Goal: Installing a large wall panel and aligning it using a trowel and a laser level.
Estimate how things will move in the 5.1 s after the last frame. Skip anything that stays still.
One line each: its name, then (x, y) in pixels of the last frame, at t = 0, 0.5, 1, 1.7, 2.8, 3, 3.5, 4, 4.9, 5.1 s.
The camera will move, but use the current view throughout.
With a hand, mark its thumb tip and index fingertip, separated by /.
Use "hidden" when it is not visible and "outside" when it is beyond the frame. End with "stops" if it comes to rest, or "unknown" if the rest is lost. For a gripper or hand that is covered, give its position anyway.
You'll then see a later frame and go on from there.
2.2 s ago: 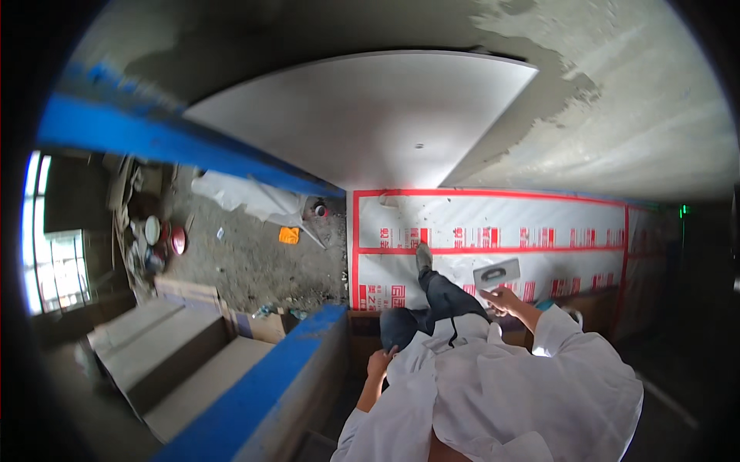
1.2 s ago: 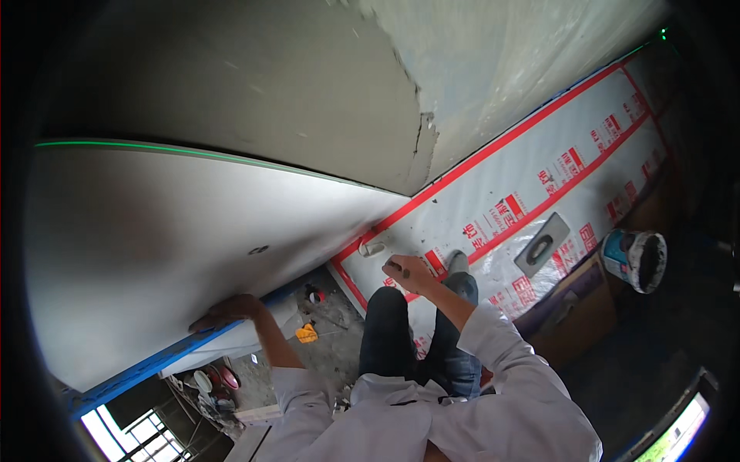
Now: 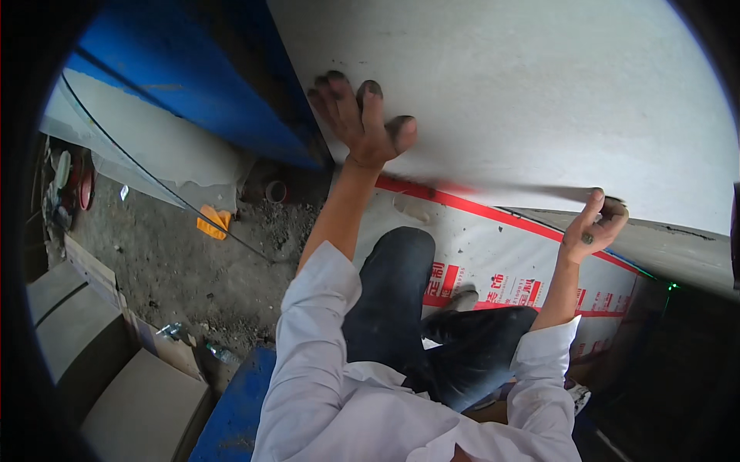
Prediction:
gray rectangular rubber float trowel: (566, 366) (566, 366) (566, 366) (558, 325) hidden hidden hidden hidden (449, 200) (466, 175)
left hand: (412, 131)/(371, 90) (361, 105)/(329, 77) (423, 74)/(398, 30) (480, 67)/outside (478, 33)/outside (494, 31)/outside (495, 41)/outside (482, 34)/outside (412, 94)/(380, 28) (424, 94)/(398, 30)
right hand: (598, 189)/(603, 205) (558, 217)/(568, 207) (509, 376)/(504, 377) (523, 332)/(515, 331) (683, 213)/(670, 198) unknown

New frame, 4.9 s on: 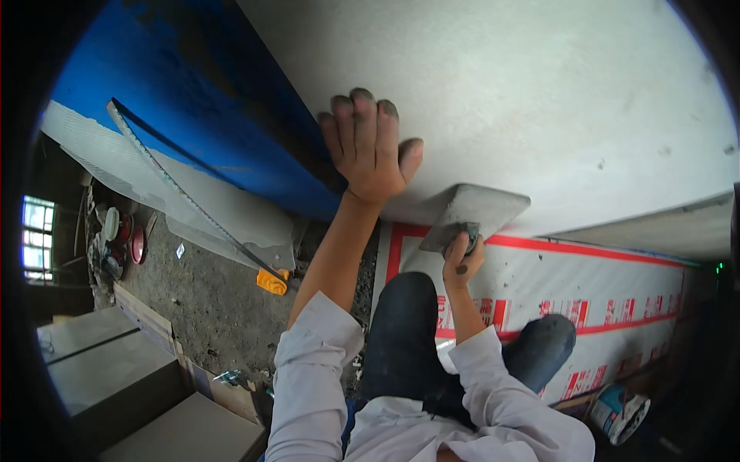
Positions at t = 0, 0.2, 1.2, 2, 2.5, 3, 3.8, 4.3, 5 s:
gray rectangular rubber float trowel: (472, 222) (483, 203) (438, 216) (553, 220) (547, 216) (547, 214) (641, 218) (627, 194) (609, 207)
left hand: (422, 142)/(385, 100) (430, 140)/(398, 99) (423, 139)/(393, 95) (396, 81)/(334, 40) (451, 53)/outside (364, 60)/(286, 18) (417, 101)/(329, 46) (508, 82)/outside unknown
right hand: (463, 228)/(463, 234) (471, 213)/(469, 219) (430, 220)/(430, 221) (523, 218)/(519, 228) (517, 217)/(519, 229) (517, 212)/(521, 224) (597, 216)/(597, 215) (586, 181)/(581, 191) (566, 202)/(568, 198)

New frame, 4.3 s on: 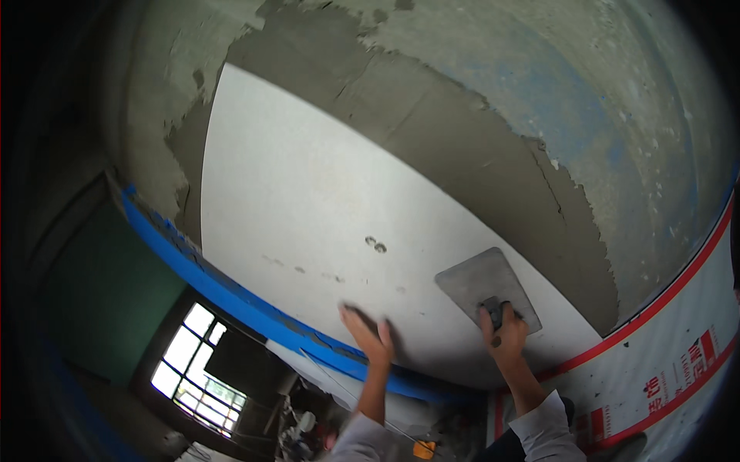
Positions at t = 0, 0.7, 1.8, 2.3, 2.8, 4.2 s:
gray rectangular rubber float trowel: (488, 295) (499, 307) (344, 249) (265, 251) (258, 283) (319, 232)
left hand: (383, 316)/(349, 305) (317, 285)/(280, 271) (340, 306)/(319, 302) (357, 306)/(338, 301) (361, 309)/(342, 305) (344, 316)/(330, 312)
right hand: (480, 308)/(497, 311) (490, 327)/(504, 320) (345, 264)/(366, 257) (263, 257)/(272, 248) (260, 296)/(265, 283) (324, 256)/(344, 251)

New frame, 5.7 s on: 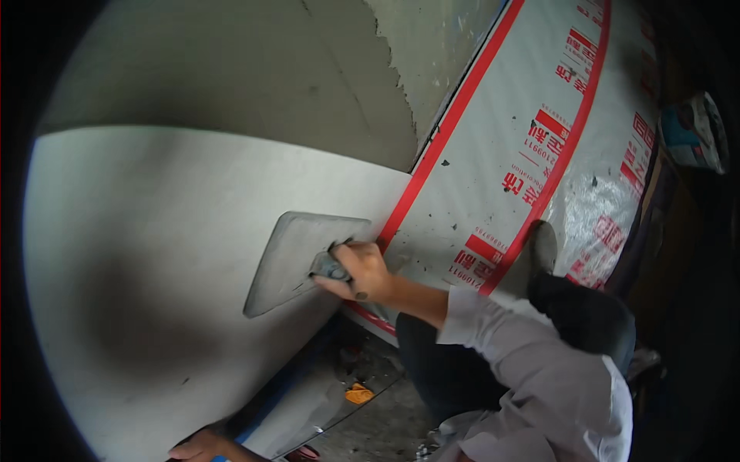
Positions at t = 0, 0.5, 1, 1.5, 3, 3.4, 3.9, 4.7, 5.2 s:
gray rectangular rubber float trowel: (306, 261) (337, 251) (339, 230) (346, 272) (333, 262) (328, 254) (321, 259) (223, 297) (202, 334)
left hand: (169, 447)/outside (162, 448)/outside (160, 447)/(151, 450) (188, 437)/(167, 458) (186, 444)/(168, 460) (187, 440)/(168, 455) (190, 436)/(170, 456) unknown
right hand: (322, 277)/(337, 255) (342, 269)/(358, 249) (341, 257)/(357, 250) (339, 283)/(347, 277) (335, 280)/(348, 282) (335, 276)/(353, 268) (324, 280)/(345, 272) (244, 338)/(252, 304) (253, 352)/(236, 305)

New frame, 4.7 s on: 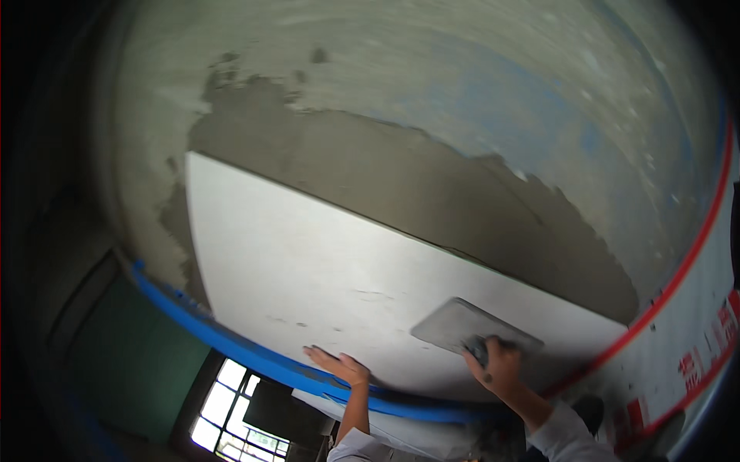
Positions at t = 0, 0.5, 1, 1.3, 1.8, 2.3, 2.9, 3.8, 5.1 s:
gray rectangular rubber float trowel: (474, 331) (453, 338) (338, 310) (281, 304) (269, 324) (277, 312) (270, 331) (323, 260) (337, 257)
left hand: (341, 350)/(312, 345) (353, 351)/(327, 346) (369, 351)/(350, 345) (369, 349)/(351, 343) (369, 347)/(349, 341) (370, 345)/(350, 340) (367, 349)/(349, 343) (362, 357)/(337, 357) (338, 333)/(309, 330)
right hand: (466, 356)/(484, 345) (467, 361)/(479, 338) (347, 340)/(364, 324) (293, 327)/(304, 315) (276, 339)/(276, 326) (278, 319)/(285, 311) (277, 345)/(278, 334) (338, 289)/(320, 276) (336, 308)/(319, 294)

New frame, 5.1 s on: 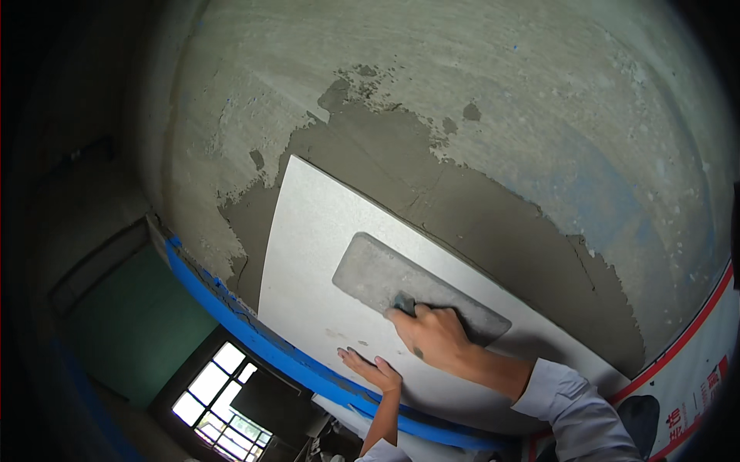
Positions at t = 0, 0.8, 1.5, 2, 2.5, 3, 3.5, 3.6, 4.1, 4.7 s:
gray rectangular rubber float trowel: (414, 292) (522, 364) (547, 378) (541, 383) (552, 377) (444, 331) (306, 323) (294, 325) (294, 334) (327, 304)
left hand: (378, 355)/(348, 348) (396, 374)/(372, 365) (393, 377)/(361, 369) (385, 378)/(351, 367) (397, 380)/(373, 367) (402, 378)/(382, 370) (401, 376)/(386, 365) (399, 378)/(385, 367) stops
right hand: (405, 337)/(391, 324) (515, 387)/(511, 377) (542, 400)/(538, 391) (531, 406)/(529, 395) (545, 393)/(544, 386) (460, 360)/(447, 343) (310, 326)/(303, 319) (302, 331)/(295, 325) (307, 341)/(299, 339) (342, 320)/(331, 310)

